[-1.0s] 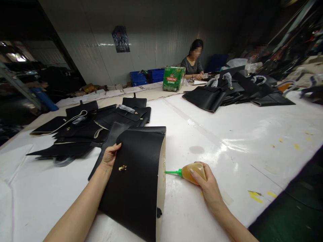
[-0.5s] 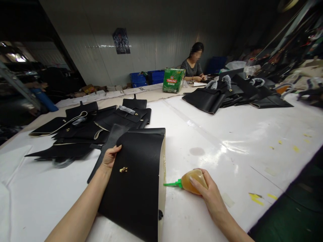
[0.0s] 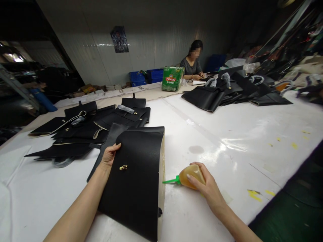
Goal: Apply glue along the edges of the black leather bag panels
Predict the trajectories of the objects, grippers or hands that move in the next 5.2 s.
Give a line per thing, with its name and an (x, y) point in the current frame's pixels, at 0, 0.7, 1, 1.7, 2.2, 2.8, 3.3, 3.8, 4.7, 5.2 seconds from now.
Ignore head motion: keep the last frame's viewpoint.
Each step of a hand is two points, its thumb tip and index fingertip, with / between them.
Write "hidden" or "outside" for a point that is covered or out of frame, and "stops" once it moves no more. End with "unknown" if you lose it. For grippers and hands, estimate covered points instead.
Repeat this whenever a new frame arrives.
black leather bag with gold clasp: (132, 178) (132, 178) (133, 177) (132, 178) (131, 178) (132, 174) (133, 174) (136, 135) (147, 158) (144, 170)
glue bottle with green nozzle: (191, 177) (192, 179) (193, 193) (196, 198) (198, 209) (202, 204) (201, 192) (249, 183) (205, 173) (206, 177)
left hand: (122, 146)/(124, 142) (122, 146)/(124, 141) (121, 146)/(122, 144) (120, 147)/(123, 143) (120, 148)/(123, 143) (118, 140)/(122, 143) (125, 147)/(126, 138) (104, 121)/(104, 107) (116, 156)/(121, 131) (126, 148)/(127, 135)
right hand: (189, 175)/(191, 167) (191, 183)/(194, 170) (191, 191)/(192, 176) (195, 197)/(196, 183) (197, 208)/(196, 189) (201, 201)/(200, 187) (202, 191)/(202, 180) (257, 177)/(244, 170) (204, 170)/(206, 162) (203, 176)/(206, 165)

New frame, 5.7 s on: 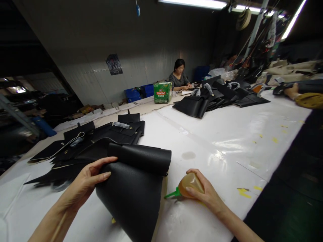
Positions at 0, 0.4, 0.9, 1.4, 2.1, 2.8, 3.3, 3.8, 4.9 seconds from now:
black leather bag with gold clasp: (134, 187) (133, 194) (125, 202) (115, 216) (116, 219) (115, 220) (114, 225) (114, 223) (114, 229)
glue bottle with green nozzle: (190, 186) (190, 191) (189, 193) (185, 209) (185, 183) (181, 173) (182, 205) (184, 221) outside
left hand: (111, 172)/(114, 158) (111, 175)/(110, 167) (99, 194)/(95, 187) (83, 229)/(76, 220) (85, 236)/(84, 209) (82, 231)/(81, 206) (81, 237)/(81, 208) (77, 238)/(76, 212) outside/(78, 216)
right hand: (188, 183)/(189, 172) (187, 188)/(188, 176) (186, 198)/(187, 183) (183, 208)/(185, 190) (182, 184)/(185, 173) (179, 173)/(183, 163) (179, 203)/(181, 187) (181, 226)/(182, 205) outside/(183, 220)

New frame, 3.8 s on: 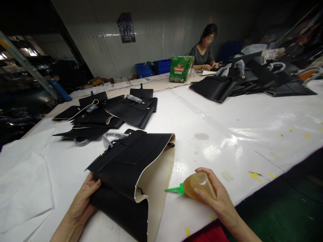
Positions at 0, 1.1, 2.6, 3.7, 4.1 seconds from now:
black leather bag with gold clasp: (131, 176) (132, 180) (134, 180) (123, 190) (122, 190)
glue bottle with green nozzle: (198, 186) (195, 204) (194, 222) (190, 233) outside
left hand: (103, 179)/(100, 162) (104, 183)/(102, 165) (100, 178)/(97, 173) (83, 195)/(82, 184) (82, 198)/(78, 192)
right hand: (196, 189)/(197, 175) (196, 203)/(196, 185) (191, 226)/(189, 201) (187, 234)/(188, 209) outside/(186, 223)

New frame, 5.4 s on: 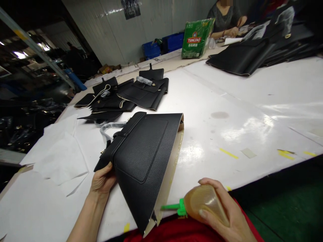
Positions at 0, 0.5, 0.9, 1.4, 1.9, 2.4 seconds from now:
glue bottle with green nozzle: (204, 204) (207, 181) (210, 162) (209, 158) (209, 146) (209, 125)
left hand: (112, 162)/(109, 153) (112, 161)/(110, 152) (112, 160)/(111, 149) stops
right hand: (200, 207)/(200, 186) (206, 182)/(207, 166) (207, 162)/(212, 150) (207, 158)/(211, 146) (207, 143)/(210, 133) (206, 125)/(212, 116)

